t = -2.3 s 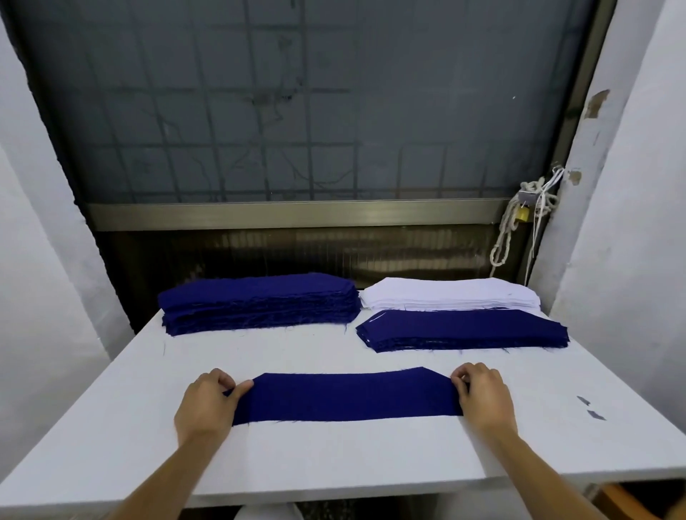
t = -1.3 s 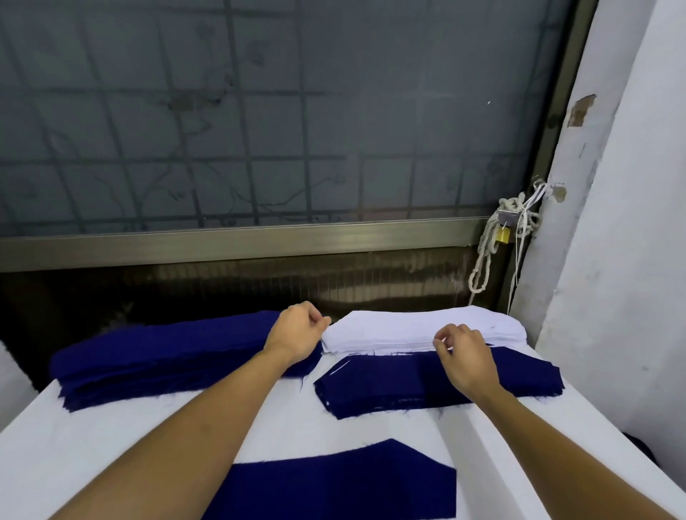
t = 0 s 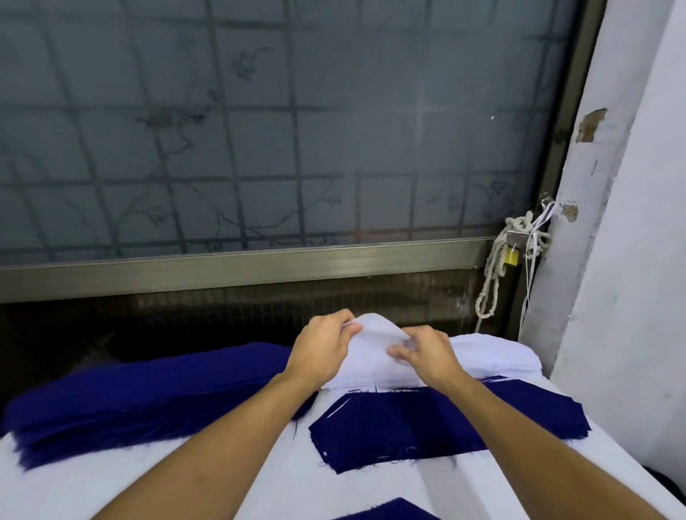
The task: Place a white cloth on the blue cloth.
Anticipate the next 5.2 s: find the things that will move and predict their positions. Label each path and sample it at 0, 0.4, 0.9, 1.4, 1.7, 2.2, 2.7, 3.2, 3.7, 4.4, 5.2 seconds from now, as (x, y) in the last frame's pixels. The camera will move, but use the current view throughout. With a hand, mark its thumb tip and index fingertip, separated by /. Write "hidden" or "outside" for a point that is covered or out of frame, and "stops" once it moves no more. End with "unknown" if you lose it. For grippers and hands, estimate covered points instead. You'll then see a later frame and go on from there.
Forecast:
white cloth piece: (402, 348) (336, 368) (267, 490) outside outside outside outside stops
white cloth piece: hidden (430, 357) (430, 357) (430, 357) (430, 357) (430, 357) (430, 357) (430, 357) (430, 357) (430, 354) (375, 374)
left hand: (352, 322)/(348, 336) (238, 336)/(239, 355) (129, 464)/(109, 500) outside outside outside (242, 428)/(228, 423) (346, 351)/(336, 353) (357, 356)/(350, 358) (374, 352)/(370, 353) (330, 356)/(325, 355)
right hand: (387, 350)/(391, 348) (389, 386)/(395, 378) (409, 474)/(434, 511) outside outside outside (446, 450)/(444, 446) (433, 364)/(430, 363) (410, 354)/(412, 348) (382, 354)/(379, 334) (382, 369)/(390, 380)

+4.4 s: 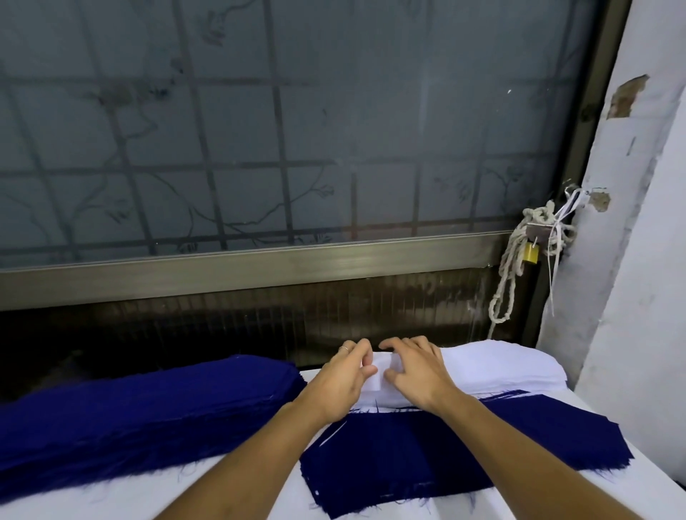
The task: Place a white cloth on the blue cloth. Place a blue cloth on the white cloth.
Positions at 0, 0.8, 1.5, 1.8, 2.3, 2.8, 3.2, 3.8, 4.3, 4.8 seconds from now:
white cloth piece: (439, 367) (374, 406) outside outside outside outside outside stops
left hand: (374, 366)/(370, 367) (320, 377)/(315, 376) outside outside outside outside outside (37, 411)/(39, 407) (71, 411)/(60, 422) (66, 418)/(76, 419)
right hand: (384, 367)/(380, 343) (383, 392)/(394, 405) outside outside outside outside (408, 518)/(397, 499) (259, 389)/(261, 385) (225, 381)/(235, 362) (225, 389)/(195, 346)

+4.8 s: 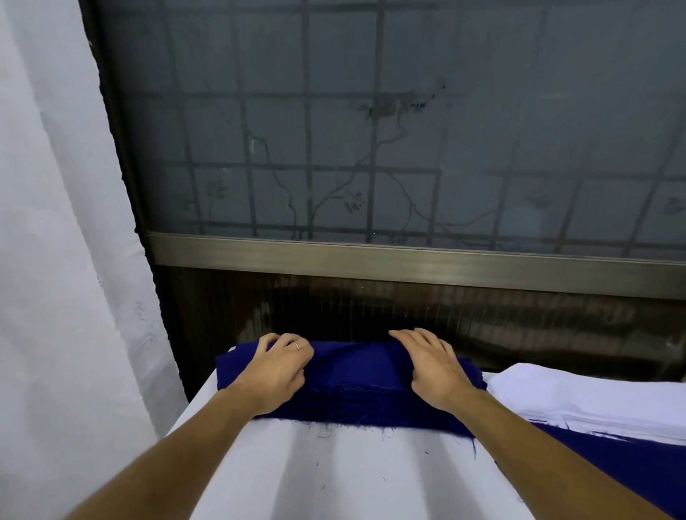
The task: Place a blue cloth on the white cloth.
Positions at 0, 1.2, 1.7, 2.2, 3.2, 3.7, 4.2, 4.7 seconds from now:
blue cloth piece: (352, 366) (383, 443) outside outside outside outside (619, 464) (606, 468)
left hand: (301, 365)/(310, 368) (292, 413)/(285, 409) (326, 503)/outside outside outside (370, 506)/outside (516, 417)/(507, 434) (523, 429)/(517, 437)
right hand: (416, 371)/(391, 328) (519, 449)/(520, 459) outside outside outside outside outside outside

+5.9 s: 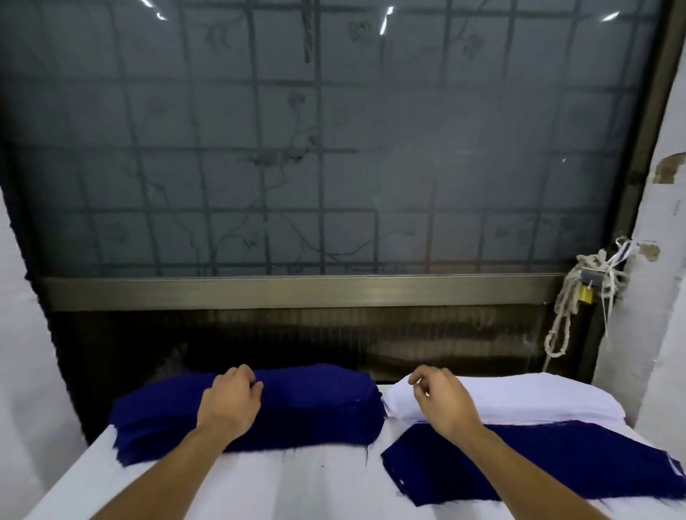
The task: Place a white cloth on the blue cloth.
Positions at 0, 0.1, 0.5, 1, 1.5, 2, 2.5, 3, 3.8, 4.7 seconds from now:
blue cloth piece: (257, 391) (257, 391) (257, 391) (259, 393) (253, 392) (250, 384) (284, 419) (328, 467) outside outside
left hand: (259, 377)/(256, 377) (245, 383)/(243, 375) (234, 390)/(231, 387) (238, 388)/(244, 370) (232, 396)/(231, 394) (235, 395)/(237, 367) (237, 407)/(222, 416) (254, 480)/(245, 474) outside outside
right hand: (415, 383)/(409, 378) (391, 378)/(386, 375) (331, 377)/(331, 370) (287, 382)/(274, 352) (256, 392)/(253, 364) (240, 387)/(240, 383) (319, 429)/(323, 421) (399, 467)/(397, 476) outside outside

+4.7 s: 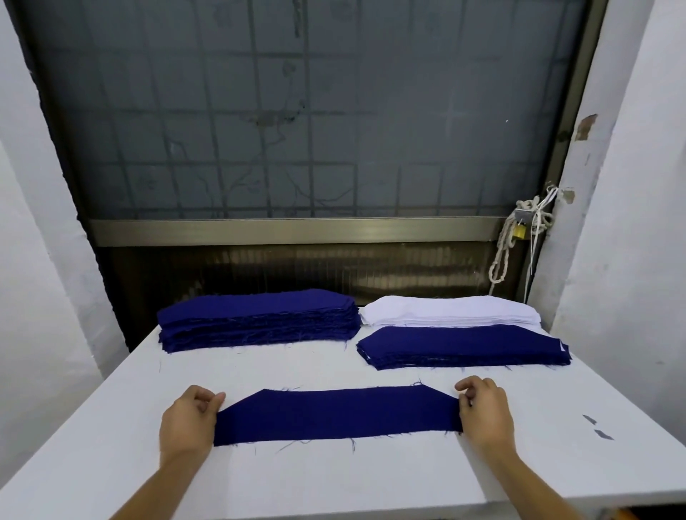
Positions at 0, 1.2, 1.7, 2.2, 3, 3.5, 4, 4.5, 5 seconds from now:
white cloth piece: (450, 308) (454, 314) (453, 312) (455, 309) (423, 310) (385, 305) (348, 386) (343, 413) (342, 402)
left hand: (218, 395)/(212, 406) (411, 306)/(409, 303) (394, 300)/(402, 298) (407, 310)/(405, 302) (395, 277)/(388, 276) (315, 289)/(312, 287) (227, 383)/(239, 383) (206, 432)/(223, 421) (206, 425)/(223, 413)
right hand: (468, 397)/(457, 389) (413, 310)/(416, 301) (419, 312)/(420, 306) (413, 311)/(423, 310) (456, 306)/(453, 291) (470, 320)/(468, 306) (470, 411)/(458, 396) (466, 414)/(453, 407) (468, 410)/(460, 401)

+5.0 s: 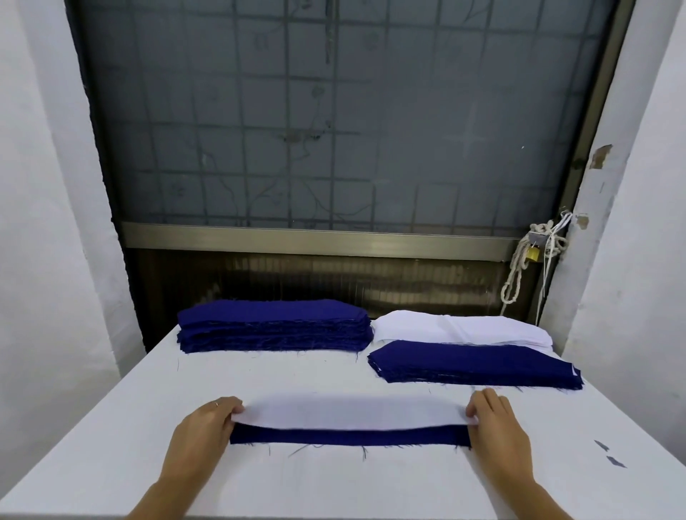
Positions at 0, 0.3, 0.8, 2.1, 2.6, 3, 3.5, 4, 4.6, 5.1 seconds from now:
white cloth piece: (353, 412) (353, 423) (353, 432) stops
white cloth piece: (462, 326) (462, 326) (462, 326) (453, 329) (448, 321) (429, 317) (372, 364) (344, 419) (347, 423) (352, 417)
left hand: (221, 424)/(238, 413) (222, 423)/(239, 423) (212, 411)/(231, 413) (448, 323)/(443, 319) (438, 311)/(429, 310) (415, 305)/(399, 304) (336, 357)/(315, 355) (257, 403)/(226, 400) (262, 415)/(240, 422) (264, 406)/(234, 410)
right hand: (478, 427)/(470, 417) (489, 430)/(473, 428) (501, 420)/(485, 414) (452, 319)/(452, 325) (466, 305)/(471, 310) (457, 309)/(463, 313) (436, 357)/(441, 361) (459, 395)/(457, 404) (427, 420)/(446, 420) (444, 407)/(453, 411)

